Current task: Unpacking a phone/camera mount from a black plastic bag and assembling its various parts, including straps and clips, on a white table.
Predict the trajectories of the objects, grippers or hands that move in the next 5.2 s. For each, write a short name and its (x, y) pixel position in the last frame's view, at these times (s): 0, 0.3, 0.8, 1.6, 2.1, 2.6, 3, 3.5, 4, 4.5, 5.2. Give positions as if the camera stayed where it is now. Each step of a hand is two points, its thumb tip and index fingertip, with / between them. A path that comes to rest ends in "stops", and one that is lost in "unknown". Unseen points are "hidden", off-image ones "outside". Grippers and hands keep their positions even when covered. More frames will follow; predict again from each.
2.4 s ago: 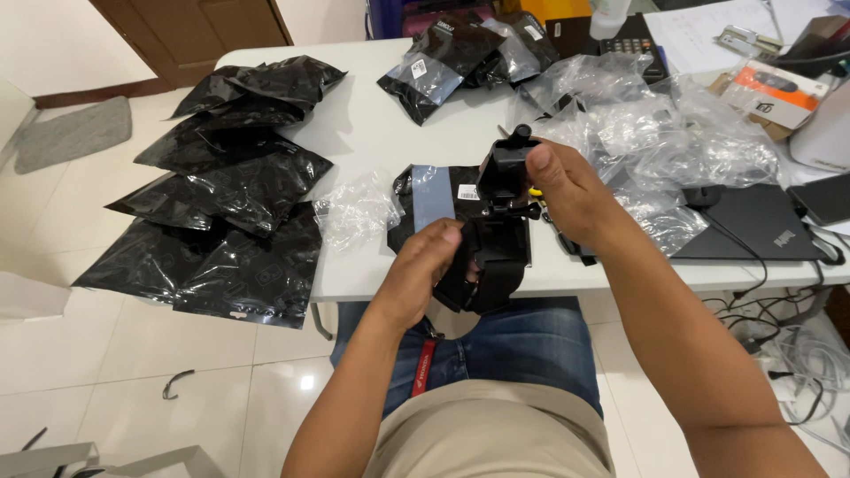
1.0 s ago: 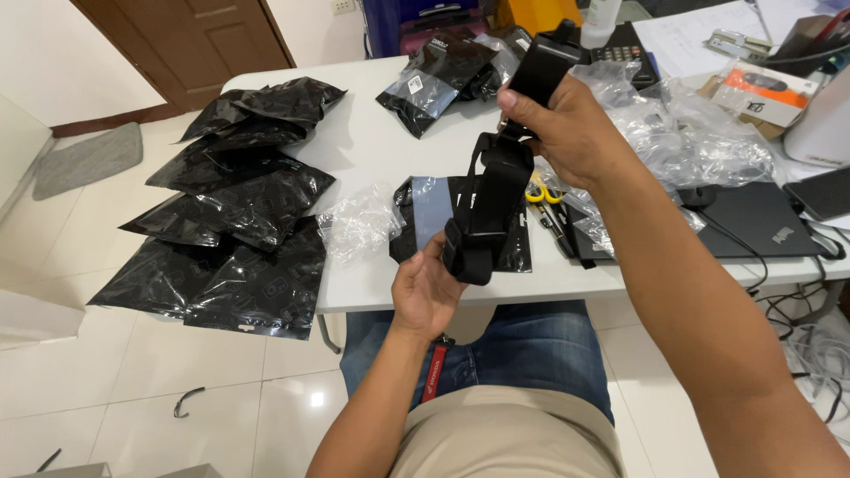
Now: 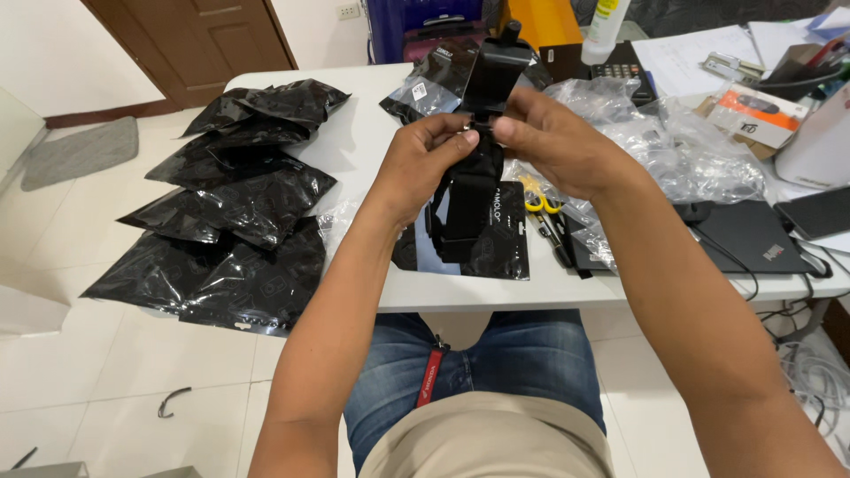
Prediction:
black head strap with phone mount: (478, 153) (482, 158) (495, 160) (488, 155) (496, 131) (493, 138) (481, 132) (480, 151) (480, 172) (497, 143) (497, 169)
left hand: (477, 145)/(481, 129) (481, 145)/(480, 133) (484, 152)/(483, 141) (488, 147)/(488, 142) (440, 208)/(474, 216) (434, 235)/(451, 221) (430, 146)/(465, 149) (455, 144)/(450, 159) (448, 157)/(447, 172) (417, 182)/(472, 197) (450, 264)/(416, 221)
right hand: (500, 135)/(475, 112) (488, 158)/(486, 167) (512, 169)/(521, 184) (488, 137)/(500, 120) (506, 70)/(503, 54) (506, 75)/(502, 72) (480, 95)/(471, 74) (481, 109)/(487, 114) (482, 126)/(484, 108) (502, 92)/(504, 97) (533, 114)/(533, 104)

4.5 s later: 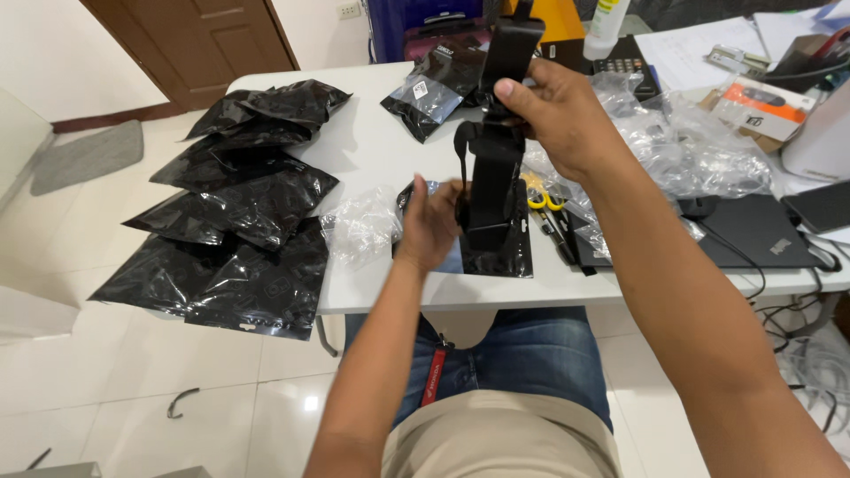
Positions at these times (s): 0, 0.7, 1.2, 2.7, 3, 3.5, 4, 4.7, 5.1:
black head strap with phone mount: (497, 143) (498, 169) (475, 221) (474, 227) (462, 221) (475, 248) (475, 253) (471, 241) (461, 205)
left hand: (417, 183)/(473, 198) (452, 265)/(417, 222) (399, 254)/(386, 222) (450, 231)/(442, 235) (466, 271)/(457, 219) (482, 256)/(470, 250) (477, 250)/(464, 248) (461, 247)/(443, 193) (422, 228)/(430, 192)
right hand: (500, 93)/(503, 98) (532, 114)/(532, 104) (532, 204)/(532, 204) (466, 194)/(460, 179) (465, 191)/(458, 182) (476, 220)/(466, 203) (477, 267)/(465, 211) (470, 233)/(465, 197) (473, 214)/(464, 170)

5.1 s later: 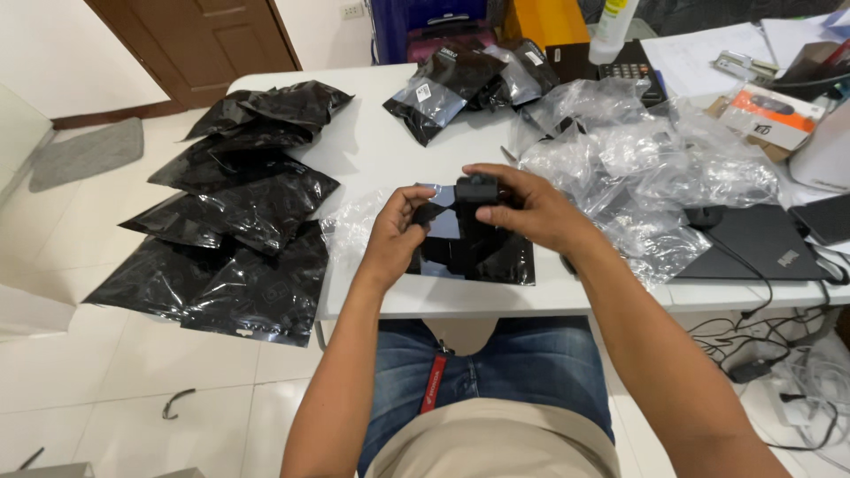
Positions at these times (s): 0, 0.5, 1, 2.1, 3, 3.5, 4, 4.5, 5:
black head strap with phone mount: (467, 212) (448, 263) (473, 181) (448, 291) (465, 321) (446, 325) (452, 308) (476, 309) (478, 288)
left hand: (426, 235)/(436, 199) (420, 272)/(411, 252) (456, 211)/(443, 223) (449, 348)/(448, 348) (464, 383)/(456, 297) (422, 307)/(440, 319) (435, 297)/(427, 290) (446, 268)/(438, 256) (465, 291)/(469, 269)
right hand: (480, 223)/(472, 178) (454, 281)/(449, 239) (470, 175)/(487, 135) (464, 317)/(447, 258) (497, 282)/(479, 275) (480, 316)/(473, 295) (483, 321)/(479, 294) (515, 334)/(506, 300) (483, 341)/(514, 263)

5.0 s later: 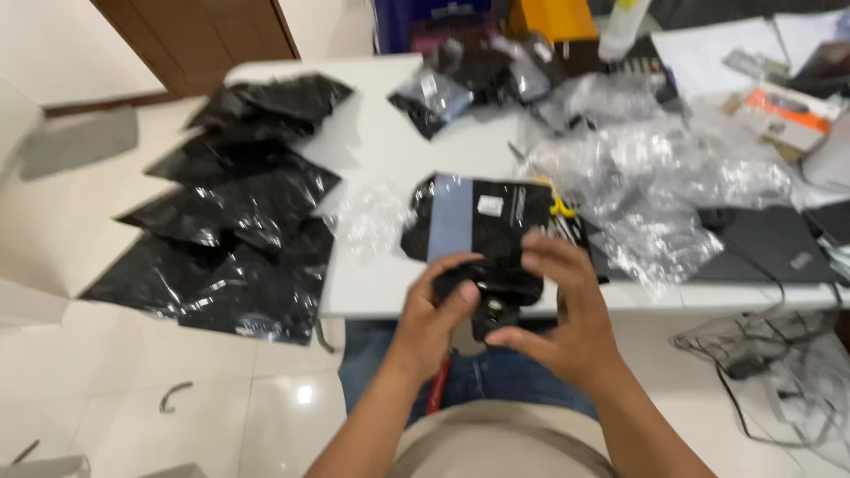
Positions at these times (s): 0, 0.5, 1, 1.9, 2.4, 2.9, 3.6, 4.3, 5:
black head strap with phone mount: (489, 289) (490, 300) (502, 314) (530, 313) (532, 334) (514, 307) (540, 247) (523, 258) (498, 265)
crumpled clear plastic bag: (365, 228) (365, 228) (365, 228) (365, 228) (365, 228) (365, 228) (372, 228) (380, 228) (400, 262)
left hand: (475, 293)/(478, 269) (457, 292)/(458, 270) (493, 317)/(487, 287) (474, 324)/(457, 293) (519, 379)/(520, 292) (535, 360)/(504, 284) (430, 235)/(399, 201) (384, 246)/(373, 219) (414, 277)/(392, 224)
right hand: (494, 345)/(529, 266) (538, 315)/(548, 273) (519, 307)/(526, 307) (572, 284)/(540, 290) (562, 293)/(509, 314) (568, 311)/(511, 298) (512, 268)/(531, 238) (491, 288)/(511, 251) (487, 298)/(508, 247)

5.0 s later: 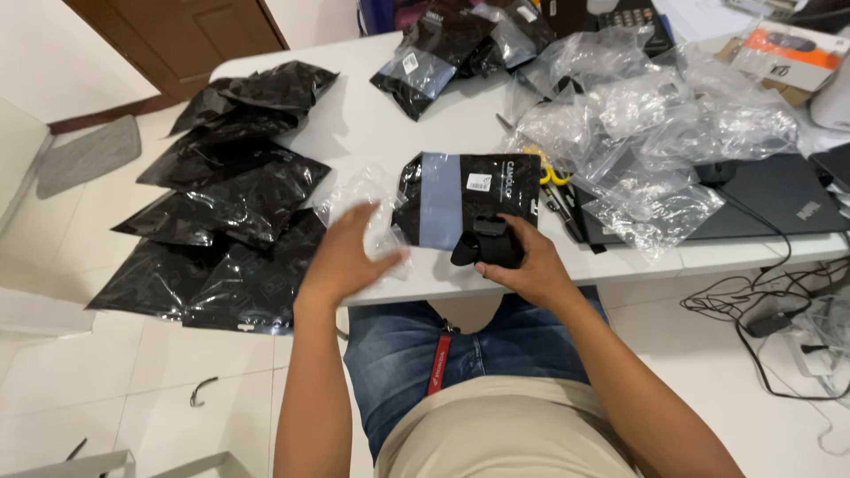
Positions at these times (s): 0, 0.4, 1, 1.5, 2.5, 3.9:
black head strap with phone mount: (489, 244) (493, 242) (506, 246) (537, 377) (586, 340) (559, 264)
clear plastic zip bag: (356, 195) (332, 192) (416, 197) (447, 313) (493, 302) (469, 232)
crumpled clear plastic bag: (385, 250) (368, 266) stops
left hand: (402, 263)/(378, 212) (403, 217)/(361, 169) (429, 233)/(414, 167) (470, 332)/(502, 274) (490, 315)/(483, 261) (463, 275)/(472, 236)
right hand: (480, 278)/(498, 225) (479, 277)/(498, 225) (492, 291)/(500, 228) (542, 406)/(494, 355) (590, 381)/(558, 302) (542, 301)/(551, 259)

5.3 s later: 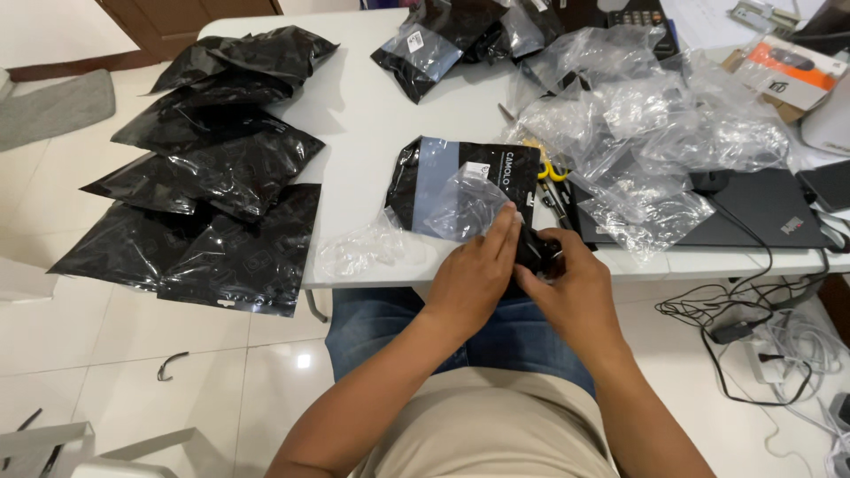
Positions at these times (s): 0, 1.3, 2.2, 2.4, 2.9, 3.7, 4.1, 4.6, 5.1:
black head strap with phone mount: (530, 251) (503, 234) (524, 213) (529, 213) (521, 214) (489, 237) (496, 242) (481, 234) (502, 235)
clear plastic zip bag: (467, 206) (471, 203) (504, 176) (501, 177) (484, 185) (477, 226) (488, 234) (481, 231) (499, 227)
left hand: (499, 263)/(516, 221) (489, 251)/(512, 222) (497, 242)/(509, 216) (492, 240)/(497, 232) (490, 249)/(495, 245) (475, 263)/(464, 265) (502, 267)/(482, 280) (451, 234)/(452, 254) (471, 222)/(457, 228)
right hand: (519, 275)/(543, 244) (510, 264)/(514, 242) (528, 215)/(545, 221) (536, 216)/(545, 227) (516, 236)/(539, 227) (497, 266)/(507, 266) (505, 268)/(513, 269) (495, 261)/(500, 241) (507, 234)/(517, 229)

